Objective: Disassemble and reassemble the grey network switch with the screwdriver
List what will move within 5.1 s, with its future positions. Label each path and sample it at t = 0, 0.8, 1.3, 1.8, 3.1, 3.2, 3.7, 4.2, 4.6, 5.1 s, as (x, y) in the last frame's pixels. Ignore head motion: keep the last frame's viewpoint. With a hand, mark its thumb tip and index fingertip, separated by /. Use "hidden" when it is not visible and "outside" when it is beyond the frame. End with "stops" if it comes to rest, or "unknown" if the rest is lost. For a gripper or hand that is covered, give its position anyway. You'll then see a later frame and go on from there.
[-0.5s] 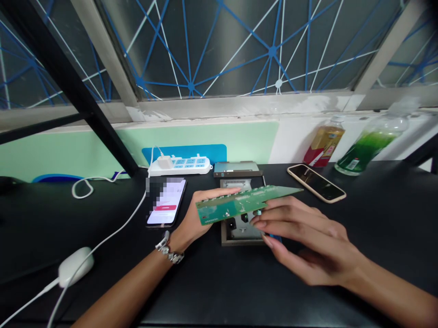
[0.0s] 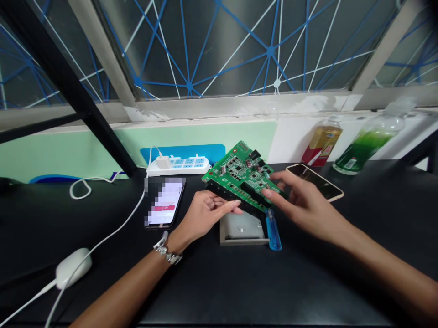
green circuit board: (241, 178) (247, 198) (250, 204) (245, 201) (259, 213) (260, 213) (239, 218) (237, 213) stops
blue-handled screwdriver: (270, 220) (270, 220) (270, 220) (270, 220) (270, 220) (270, 220) (277, 214) (282, 209) (276, 189) (233, 191)
left hand: (240, 202)/(236, 211) (226, 182)/(234, 203) (235, 189)/(239, 207) (234, 187)/(231, 204) (226, 201)/(227, 181) (226, 201)/(226, 180) (228, 200)/(227, 182) (209, 182)/(212, 181) (200, 179)/(206, 177) (197, 187)/(203, 185)
right hand: (265, 196)/(265, 185) (254, 202)/(250, 219) (252, 208)/(258, 224) (255, 195)/(256, 207) (255, 199)/(267, 208) (254, 200)/(266, 208) (232, 201)/(239, 206) (278, 209)/(274, 197) (258, 200)/(265, 192) (222, 181)/(231, 199)

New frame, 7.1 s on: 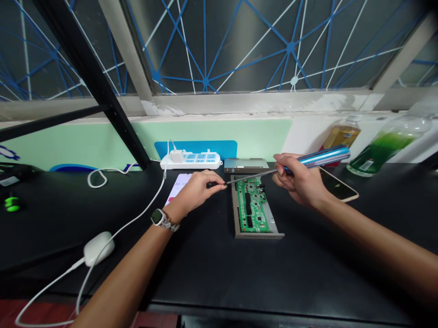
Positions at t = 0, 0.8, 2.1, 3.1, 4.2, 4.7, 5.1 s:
blue-handled screwdriver: (294, 166) (290, 153) (276, 135) (276, 136) (274, 135) (274, 137) (268, 136)
small metal screw: (227, 184) (231, 185) (257, 178) (257, 178) (256, 179) hidden hidden
left hand: (226, 187)/(227, 189) (230, 188)/(231, 188) (241, 186)/(242, 176) (238, 188)/(243, 174) stops
right hand: (274, 158)/(282, 170) (262, 148)/(276, 168) (262, 154)/(262, 155) (261, 157)/(266, 159) (257, 160)/(260, 161) (256, 162)/(255, 161) (255, 164)/(253, 162)

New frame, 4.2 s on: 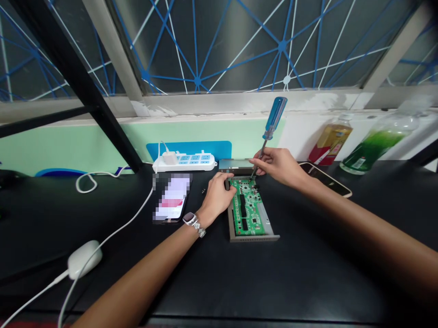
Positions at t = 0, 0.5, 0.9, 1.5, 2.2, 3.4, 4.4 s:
blue-handled screwdriver: (267, 136) (268, 139) (261, 137) (259, 137) (256, 136) (263, 136) (247, 139)
left hand: (231, 187)/(236, 176) (231, 187)/(236, 176) (232, 187)/(236, 176) (262, 153)/(259, 154) (260, 159)/(265, 157) (259, 168)/(262, 165) (238, 173)/(238, 177)
right hand: (252, 161)/(255, 163) (250, 164)/(250, 162) (249, 166)/(248, 164) (250, 169)/(253, 169) (256, 165)/(256, 154) (258, 150)/(259, 151) (239, 150)/(240, 153)

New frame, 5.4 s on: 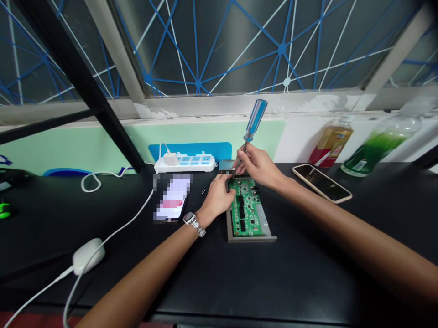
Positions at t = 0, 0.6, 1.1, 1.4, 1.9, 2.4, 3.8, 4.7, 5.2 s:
blue-handled screwdriver: (248, 138) (258, 133) (251, 140) (248, 140) (245, 141) (265, 126) (250, 141) (266, 127) (262, 126)
left hand: (231, 189)/(235, 176) (230, 187)/(234, 176) (230, 187)/(235, 177) (232, 188)/(236, 178) (242, 172)/(240, 175) (236, 181)/(235, 179) (234, 192)/(239, 177) (239, 180)/(239, 183) (238, 179)/(238, 186)
right hand: (238, 151)/(239, 157) (244, 147)/(245, 154) (240, 153)/(240, 159) (237, 156)/(239, 161) (231, 158)/(238, 166) (245, 140)/(246, 148) (237, 155)/(239, 165) (250, 135)/(250, 148) (245, 142)/(244, 152)

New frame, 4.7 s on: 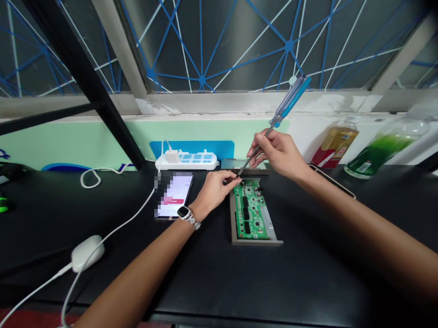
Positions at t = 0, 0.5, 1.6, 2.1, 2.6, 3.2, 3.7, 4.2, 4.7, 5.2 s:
blue-handled screwdriver: (272, 126) (270, 125) (252, 141) (238, 139) (242, 138) stops
left hand: (242, 180)/(242, 182) (241, 179)/(241, 185) (232, 188)/(240, 178) (243, 173)/(243, 173) (241, 172)/(242, 172) (241, 170)/(243, 170) stops
right hand: (256, 134)/(255, 147) (251, 140)/(249, 151) (240, 153)/(241, 165) (234, 163)/(238, 162) (236, 161)/(238, 161) (238, 160)/(238, 158) (238, 160)/(238, 158) (239, 159)/(238, 157) stops

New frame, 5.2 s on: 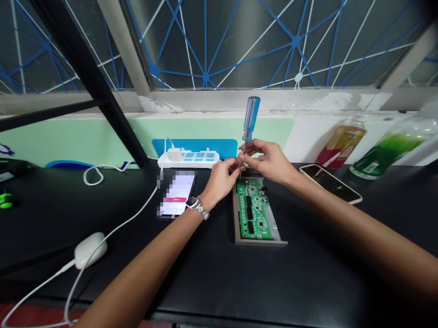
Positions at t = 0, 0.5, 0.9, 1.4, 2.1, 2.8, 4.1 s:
blue-handled screwdriver: (247, 137) (247, 137) (243, 137) (246, 136) (242, 137) (230, 151) (263, 132)
left hand: (244, 168)/(247, 167) (246, 169)/(248, 168) (245, 169)/(248, 170) (244, 169)/(250, 169) (239, 168)/(243, 166) (214, 167)/(219, 169) (226, 178)/(224, 182)
right hand: (241, 158)/(240, 153) (241, 157)/(244, 159) (241, 134)/(240, 129) (236, 130)/(245, 122) (234, 138)/(240, 136) (220, 155)/(224, 152) (250, 130)/(256, 127)

